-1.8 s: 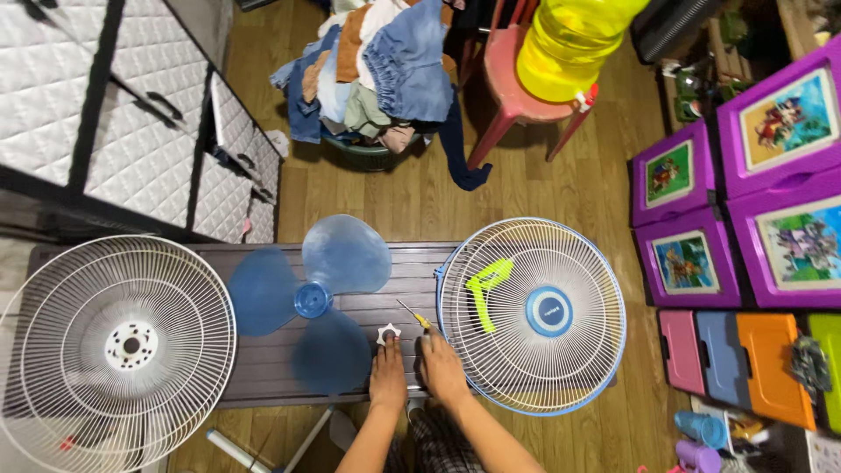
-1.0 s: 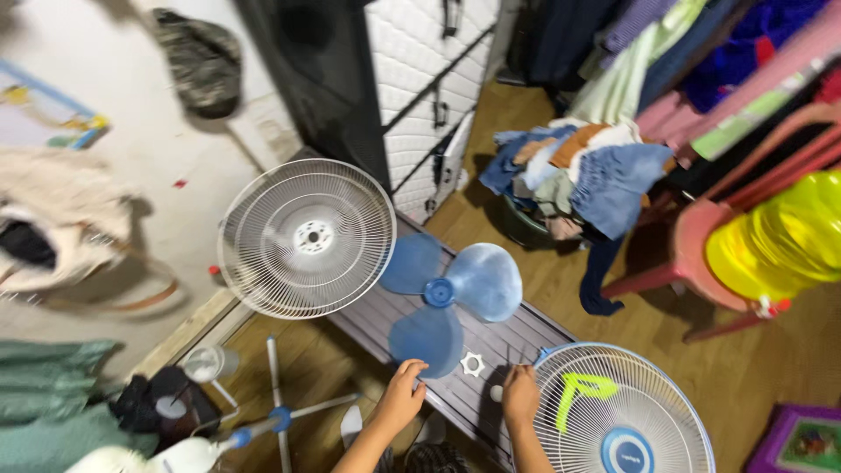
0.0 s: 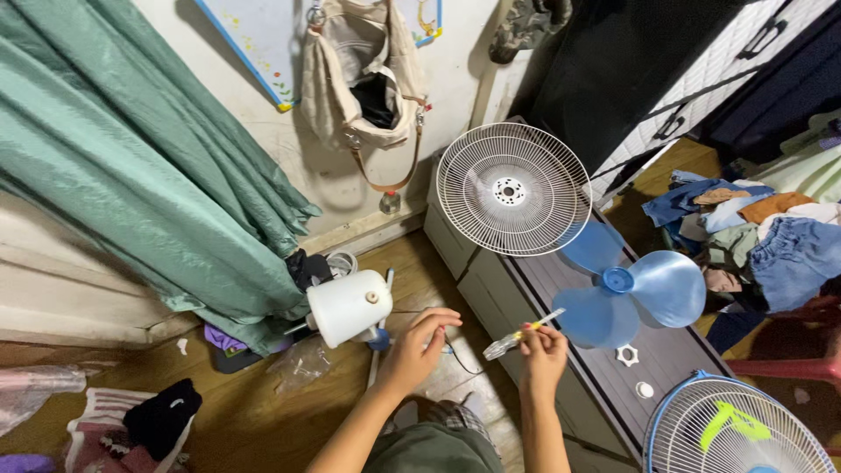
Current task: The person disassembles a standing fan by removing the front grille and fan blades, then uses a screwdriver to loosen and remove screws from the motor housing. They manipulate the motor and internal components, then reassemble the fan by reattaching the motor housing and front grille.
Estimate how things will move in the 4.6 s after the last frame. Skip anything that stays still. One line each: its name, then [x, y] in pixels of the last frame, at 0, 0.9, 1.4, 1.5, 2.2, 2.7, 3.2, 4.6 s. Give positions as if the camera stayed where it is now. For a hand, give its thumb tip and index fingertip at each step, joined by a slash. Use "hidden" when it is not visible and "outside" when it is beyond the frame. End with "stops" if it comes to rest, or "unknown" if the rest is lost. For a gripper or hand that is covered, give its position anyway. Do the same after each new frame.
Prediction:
yellow and clear-handled screwdriver: [526, 331] [429, 345] [403, 343] [407, 347] [470, 420] outside outside [630, 445]
fan stand with white motor housing: [350, 307] [350, 307] [354, 314] [360, 317] [440, 372] [532, 423] [577, 429] [641, 398]
left hand: [441, 330]/[454, 323] [305, 297]/[310, 292] [327, 295]/[349, 313] [333, 297]/[352, 311] [415, 333]/[412, 335] [513, 368]/[505, 388] [555, 374]/[543, 390] [597, 360]/[582, 366]
right hand: [530, 329]/[542, 326] [415, 320]/[417, 327] [396, 302]/[388, 315] [403, 305]/[393, 320] [498, 372]/[470, 382] [592, 440]/[555, 437] [627, 439]/[585, 440] [625, 420]/[674, 432]

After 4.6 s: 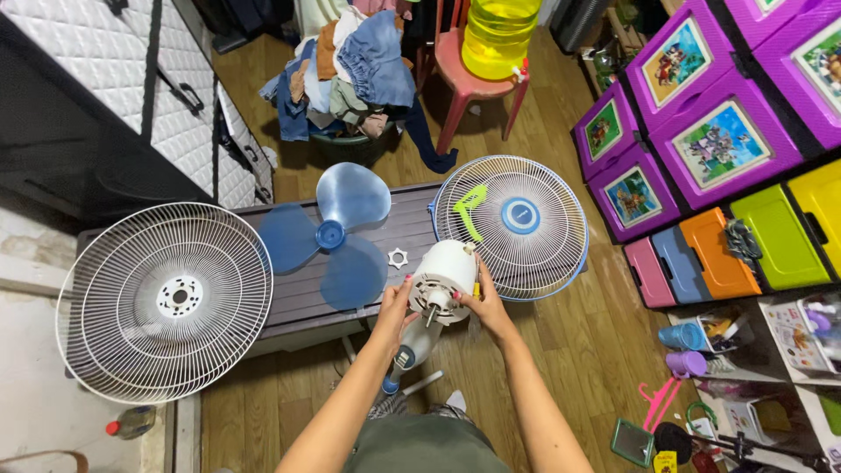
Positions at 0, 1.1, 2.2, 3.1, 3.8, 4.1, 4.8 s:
yellow and clear-handled screwdriver: [477, 290] [493, 260] [487, 305] [459, 306] [456, 306] [462, 302] [482, 301]
fan stand with white motor housing: [445, 277] [453, 251] [448, 238] [448, 242] [435, 248] [439, 246] [464, 236]
left hand: [406, 283]/[407, 294] [441, 284]/[420, 253] [469, 273]/[423, 226] [470, 273]/[424, 230] [441, 291]/[401, 247] [449, 287]/[416, 266] [473, 276]/[428, 234]
right hand: [458, 298]/[477, 256] [470, 267]/[481, 229] [485, 282]/[482, 286] [464, 309]/[450, 312] [462, 313]/[448, 317] [467, 309]/[453, 311] [489, 308]/[474, 314]

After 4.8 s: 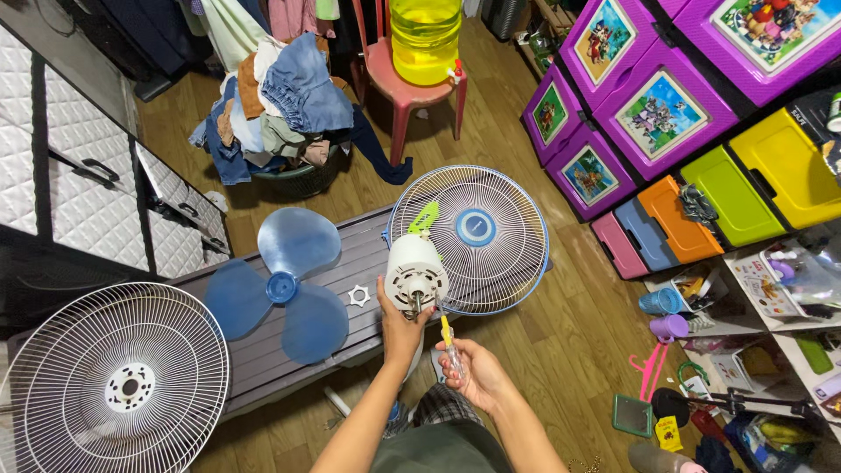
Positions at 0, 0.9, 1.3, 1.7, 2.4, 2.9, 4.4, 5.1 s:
yellow and clear-handled screwdriver: [447, 334] [441, 324] [440, 316] [454, 318] [458, 321] [454, 312] [448, 324] [439, 329]
left hand: [432, 308]/[377, 276] [431, 308]/[385, 278] [431, 305]/[386, 279] [435, 305]/[390, 278] [435, 304]/[391, 277] [435, 306]/[388, 279] [443, 303]/[449, 307] [441, 306]/[443, 313]
right hand: [455, 340]/[441, 349] [450, 331]/[438, 334] [450, 314]/[437, 312] [453, 329]/[457, 337] [465, 319]/[460, 324] [456, 337]/[450, 313] [460, 338]/[445, 339] [458, 346]/[436, 349]

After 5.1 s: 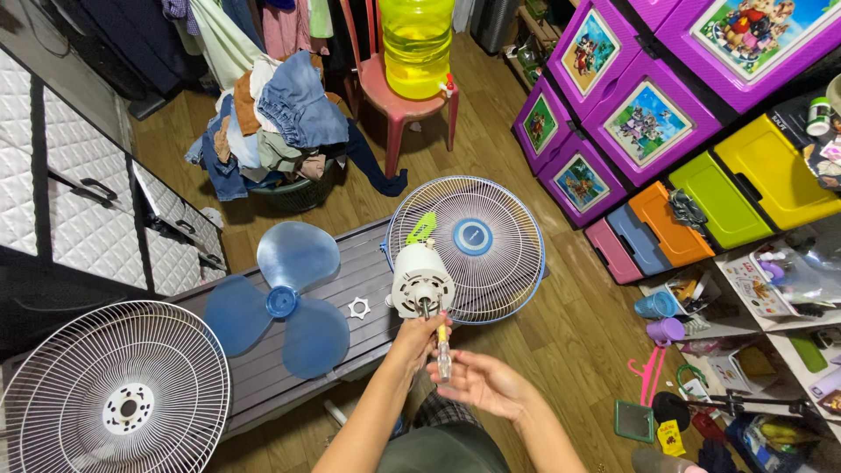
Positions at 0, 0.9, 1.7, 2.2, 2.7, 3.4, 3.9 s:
left hand: [444, 313]/[446, 321] [442, 325]/[451, 330] [431, 325]/[442, 322] [432, 316]/[444, 319] [436, 311]/[446, 314] [437, 304]/[442, 306] [434, 305]/[440, 305]
right hand: [463, 352]/[441, 356] [454, 352]/[438, 370] [452, 365]/[430, 370] [419, 378]/[428, 377] [441, 368]/[427, 372] [448, 352]/[429, 354] [458, 353]/[441, 364]

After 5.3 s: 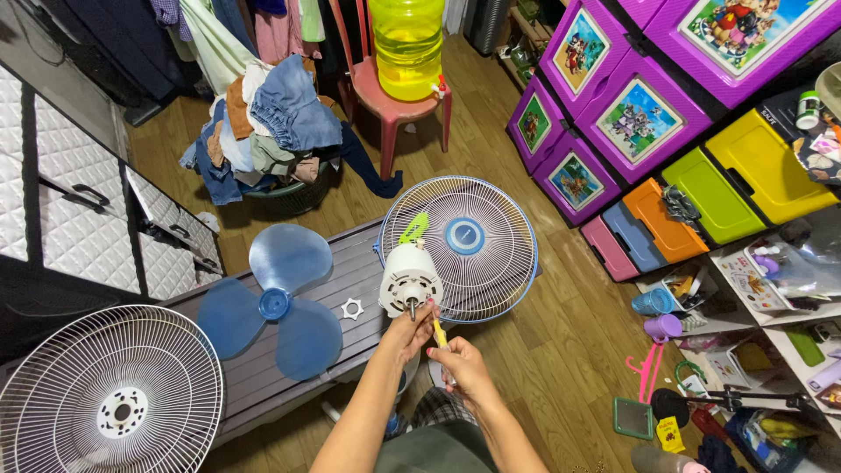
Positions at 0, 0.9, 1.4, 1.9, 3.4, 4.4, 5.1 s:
yellow and clear-handled screwdriver: [440, 335] [440, 336] [434, 341] [471, 317] [425, 263] [428, 275] [445, 297]
fan stand with white motor housing: [410, 279] [406, 280] [406, 282] [401, 281] [395, 281] [398, 288] [398, 292]
left hand: [430, 304]/[432, 306] [427, 307]/[432, 305] [425, 306]/[430, 308] [421, 302]/[426, 307] [417, 302]/[412, 298] [411, 318]/[409, 305] [405, 328]/[404, 316]
right hand: [431, 349]/[445, 352] [442, 340]/[433, 353] [427, 361]/[440, 354] [461, 330]/[479, 328] [413, 275]/[413, 262] [415, 284]/[414, 274] [433, 307]/[428, 299]

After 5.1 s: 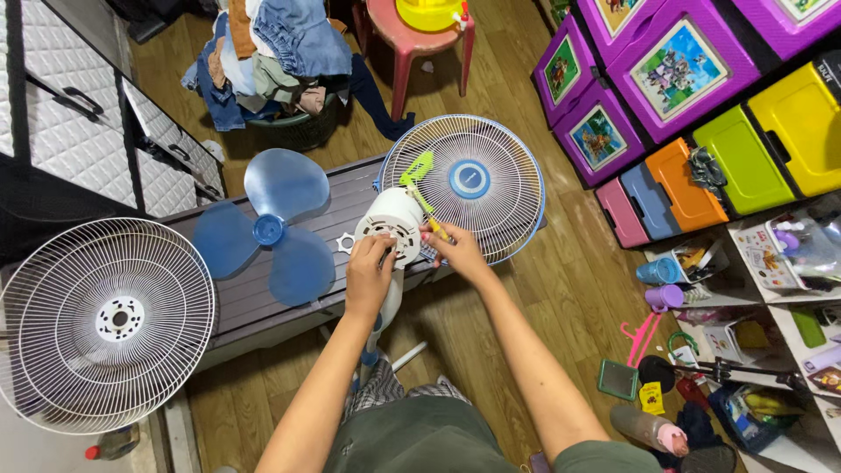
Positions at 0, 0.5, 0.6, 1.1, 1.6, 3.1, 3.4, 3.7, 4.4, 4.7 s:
yellow and clear-handled screwdriver: [439, 230] [436, 233] [437, 236] [425, 283] [403, 347] [474, 392] [559, 366] [601, 310] [590, 269] [559, 269]
fan stand with white motor housing: [393, 223] [391, 231] [391, 236] [377, 290] [366, 347] [349, 465] [338, 472] [338, 472] hidden hidden
left hand: [394, 254]/[393, 241] [399, 264]/[390, 249] [396, 270]/[387, 255] [371, 336]/[365, 324] [354, 409]/[341, 396] outside [487, 423]/[484, 403] [550, 328]/[551, 310] [556, 271]/[558, 259] [514, 280]/[512, 276]
right hand: [425, 238]/[421, 231] [427, 243]/[419, 238] [429, 247]/[419, 244] [418, 291]/[408, 292] [400, 362]/[394, 365] [468, 405]/[452, 399] [554, 372]/[536, 364] [596, 313]/[582, 309] [585, 273]/[576, 272] [555, 270]/[549, 270]

